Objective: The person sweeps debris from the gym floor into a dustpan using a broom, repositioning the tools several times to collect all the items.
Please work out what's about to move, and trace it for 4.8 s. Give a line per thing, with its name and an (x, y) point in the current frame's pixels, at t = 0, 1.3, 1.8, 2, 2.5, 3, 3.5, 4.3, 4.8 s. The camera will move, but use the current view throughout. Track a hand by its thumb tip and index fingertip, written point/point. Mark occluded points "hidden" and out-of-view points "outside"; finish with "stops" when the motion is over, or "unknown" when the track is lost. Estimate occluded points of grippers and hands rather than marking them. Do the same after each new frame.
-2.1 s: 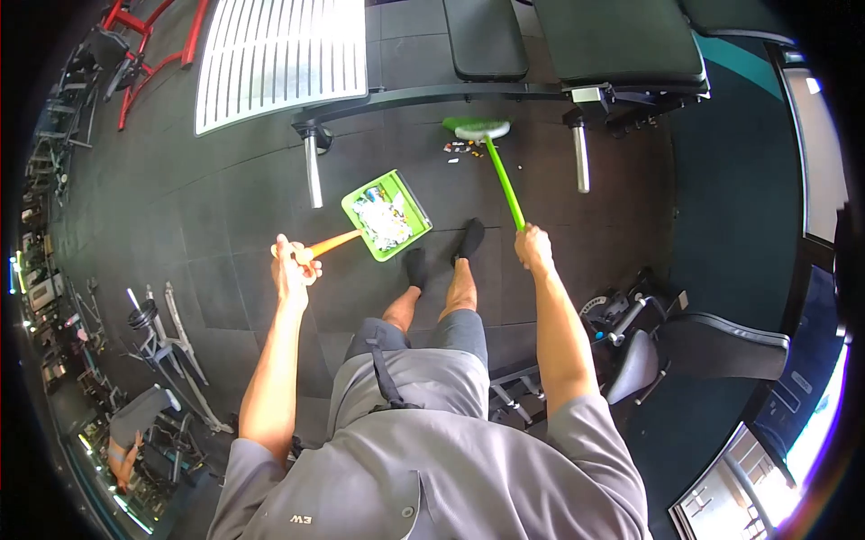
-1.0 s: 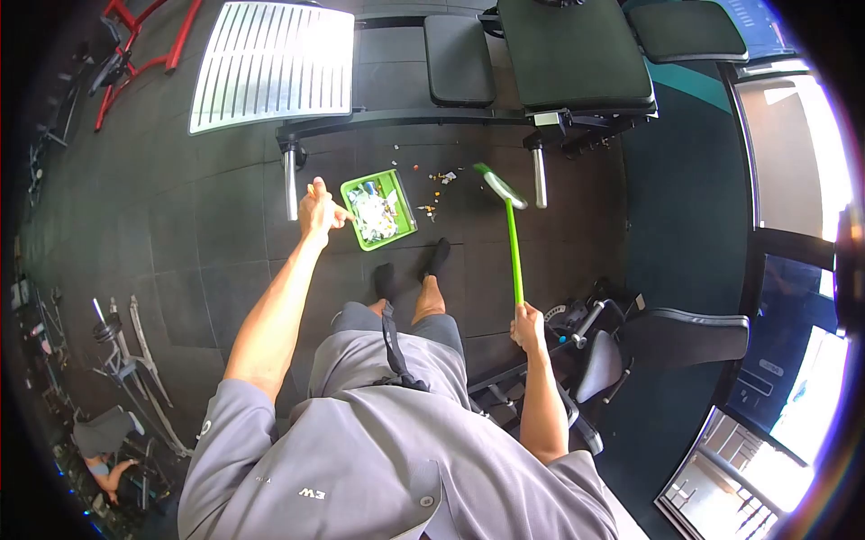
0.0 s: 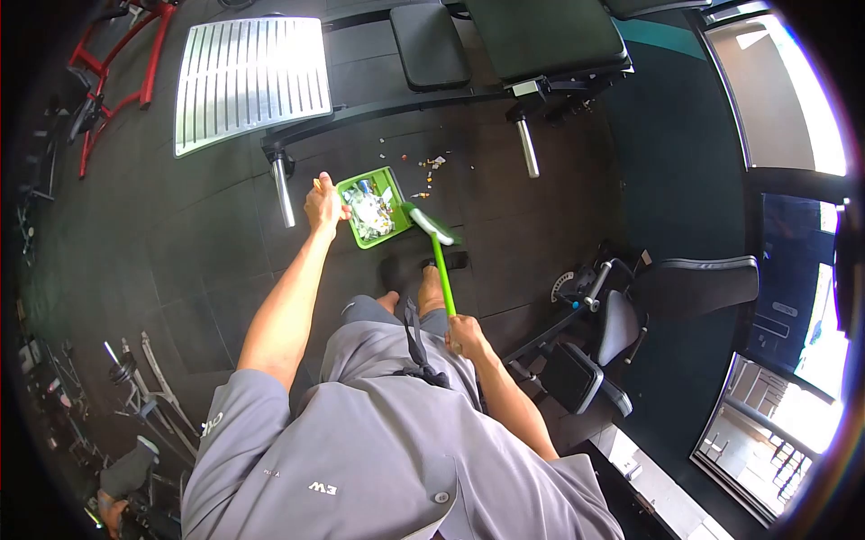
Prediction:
green broom: (438, 252) (466, 236) (445, 254) (490, 227) (469, 220) (504, 185) (487, 210) (477, 253) (433, 264)
green dustpan with orange handle: (372, 208) (364, 216) (356, 218) (359, 217) (375, 202) (383, 193) (376, 200) (368, 217) (363, 222)
left hand: (324, 172)/(338, 194) (321, 179)/(333, 198) (295, 188)/(311, 204) (303, 189)/(314, 204) (311, 182)/(321, 196) (323, 175)/(333, 189) (323, 175)/(336, 190) (321, 186)/(331, 205) (317, 187)/(330, 205)
right hand: (452, 314)/(447, 321) (476, 299)/(471, 305) (494, 338)/(485, 337) (512, 299)/(504, 304) (485, 289)/(479, 294) (508, 246)/(503, 252) (515, 291)/(513, 286) (510, 322)/(504, 318) (471, 328)/(464, 331)

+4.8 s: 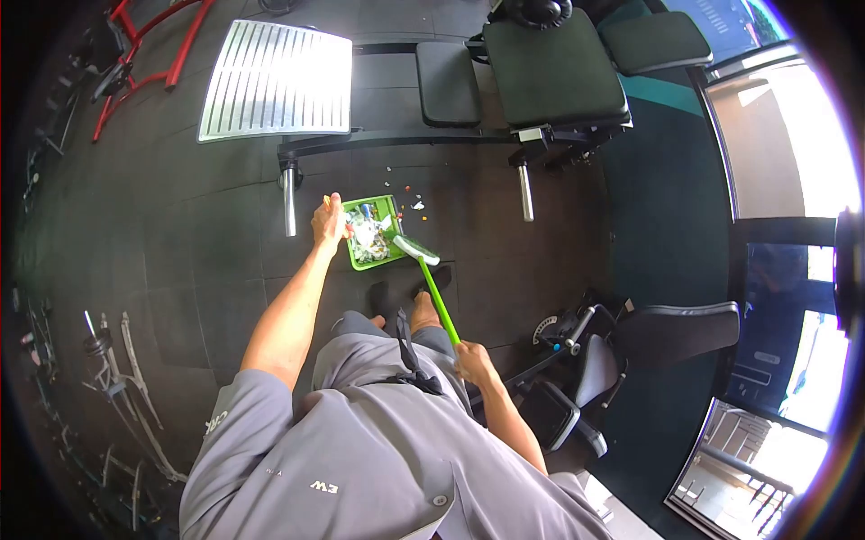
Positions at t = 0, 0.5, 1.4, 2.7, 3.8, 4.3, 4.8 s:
green broom: (430, 282) (487, 289) (452, 173) (409, 243) (452, 212) (480, 202) (495, 230)
green dustpan with orange handle: (372, 232) (353, 233) (357, 212) (340, 226) (346, 219) (370, 208) (360, 214)
left hand: (336, 193)/(344, 212) (230, 280)/(246, 284) (294, 214)/(307, 224) (292, 209)/(311, 223) (301, 203)/(312, 214) (299, 199)/(310, 209) (292, 204)/(307, 218)
right hand: (459, 345)/(452, 349) (513, 368)/(506, 370) (469, 229)/(469, 235) (460, 325)/(464, 313) (498, 279)/(493, 282) (504, 252)/(503, 260) (522, 293)/(517, 291)

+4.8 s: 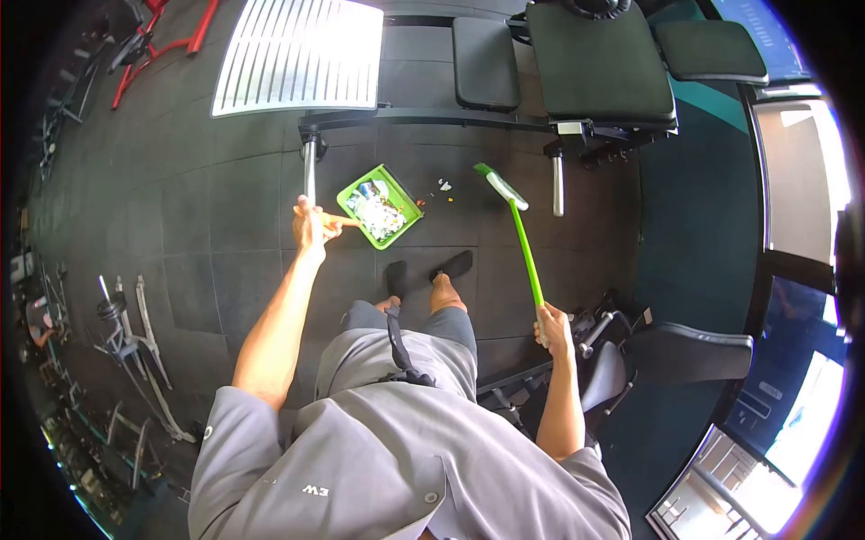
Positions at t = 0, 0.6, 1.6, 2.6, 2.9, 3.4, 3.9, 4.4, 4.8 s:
green broom: (522, 234) (460, 266) (485, 246) (491, 212) (427, 243) (480, 264) (450, 272) (436, 279) (469, 240)
green dustpan with orange handle: (377, 208) (367, 225) (368, 224) (378, 225) (373, 225) (360, 234) stops
left hand: (302, 195)/(319, 209) (312, 195)/(329, 215) (316, 197)/(328, 213) (315, 197)/(325, 214) (314, 195)/(327, 211) (297, 213)/(310, 229) (301, 205)/(318, 223) stops
right hand: (541, 306)/(537, 301) (475, 338)/(468, 339) (496, 318)/(490, 321) (488, 275)/(485, 282) (452, 310)/(452, 312) (484, 333)/(479, 342) (480, 357)/(475, 353) (462, 351)/(459, 351) (477, 322)/(473, 321)

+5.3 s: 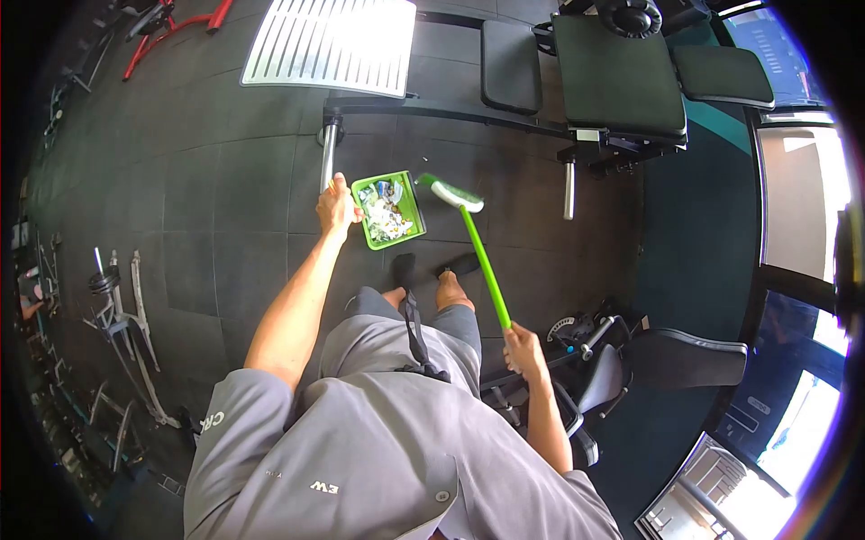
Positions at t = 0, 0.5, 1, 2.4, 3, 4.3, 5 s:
green broom: (477, 243) (465, 217) (504, 194) (500, 245) (459, 261) (525, 297) (551, 371)
green dustpan with orange handle: (387, 211) (396, 206) (400, 195) (391, 204) (373, 219) (376, 238) (483, 306)
left hand: (340, 172)/(350, 195) (345, 173)/(353, 193) (327, 167)/(337, 185) (298, 184)/(311, 201) (305, 194)/(317, 209) (228, 311)/(246, 310) (350, 325)/(370, 327)
right hand: (510, 330)/(504, 326) (487, 279)/(486, 284) (532, 264)/(526, 265) (528, 331)/(521, 326) (498, 332)/(492, 335) (543, 369)/(537, 364) (554, 408)/(547, 411)

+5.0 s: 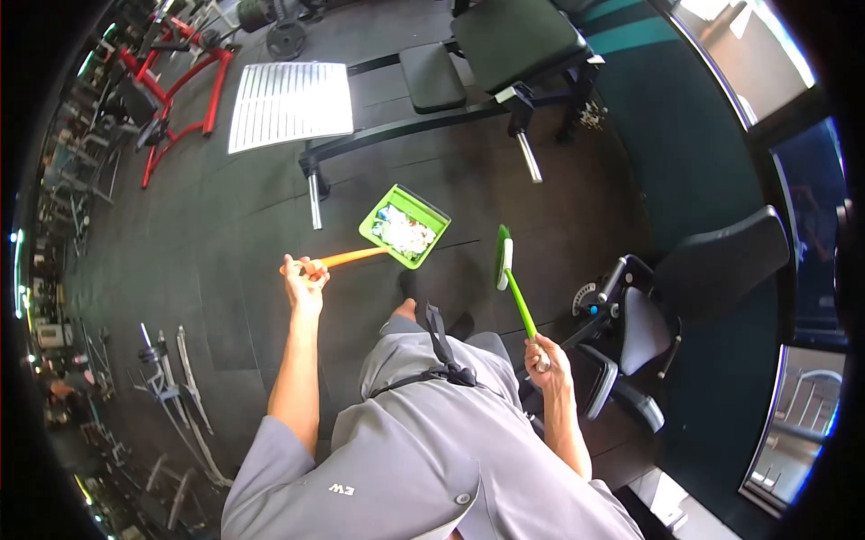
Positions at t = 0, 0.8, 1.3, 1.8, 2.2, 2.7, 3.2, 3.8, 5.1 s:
green broom: (516, 290) (615, 234) (656, 189) (668, 146) (666, 110) (648, 80) (600, 58) (605, 29) (628, 41)
green dustpan with orange handle: (401, 229) (554, 201) (627, 141) (636, 118) (632, 94) (628, 89) (617, 88) (608, 81) (617, 81)
left hand: (286, 256)/(305, 261) (428, 201)/(442, 209) (558, 127)/(565, 135) (604, 109)/(603, 115) (605, 91)/(603, 95) (605, 86)/(606, 91) (611, 86)/(615, 92) stops
right hand: (540, 335)/(532, 341) (617, 319)/(610, 316) (635, 269)/(635, 269) (686, 213)/(684, 215) (694, 171)/(696, 174) (686, 121)/(687, 122) (626, 75)/(627, 79) (637, 53)/(637, 54) (661, 67)/(658, 65)

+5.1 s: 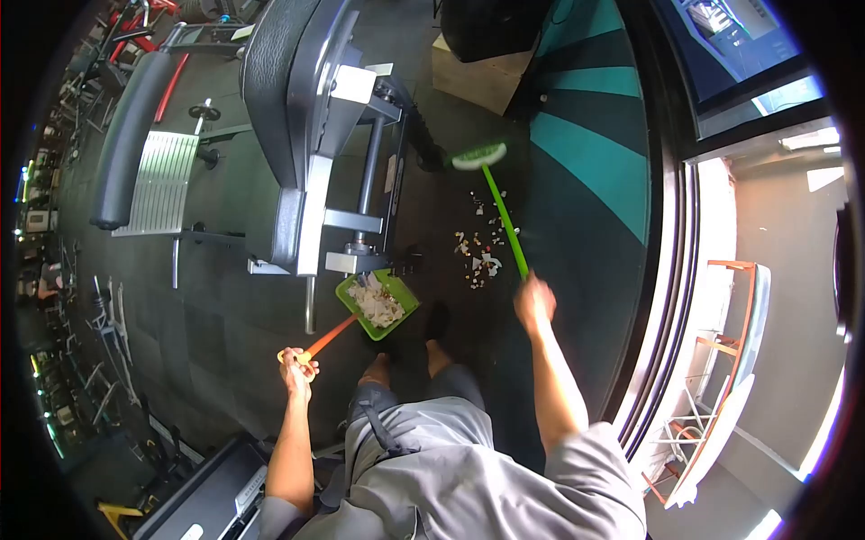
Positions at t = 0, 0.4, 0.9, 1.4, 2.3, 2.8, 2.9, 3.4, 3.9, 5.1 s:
green broom: (499, 201) (494, 211) (509, 251) (496, 311) (424, 396) (444, 428) (445, 428) (428, 442) (394, 435) (414, 410)
green dustpan with orange handle: (376, 304) (362, 301) (371, 307) (372, 323) (342, 366) (350, 382) (349, 385) (352, 382) (339, 383) (340, 383)
left hand: (286, 348)/(299, 353) (285, 353)/(299, 358) (285, 347)/(298, 353) (272, 340)/(286, 346) (293, 352)/(302, 360) (277, 367)/(288, 374) (276, 369)/(287, 377) (290, 356)/(299, 364) stops
right hand: (528, 287)/(531, 275) (536, 270)/(540, 269) (531, 312)/(532, 319) (489, 399)/(493, 396) (403, 447)/(399, 450) (422, 478)/(414, 480) (419, 474)/(412, 475) (404, 490)/(399, 488) (392, 486)/(390, 482) (396, 451)/(391, 457)

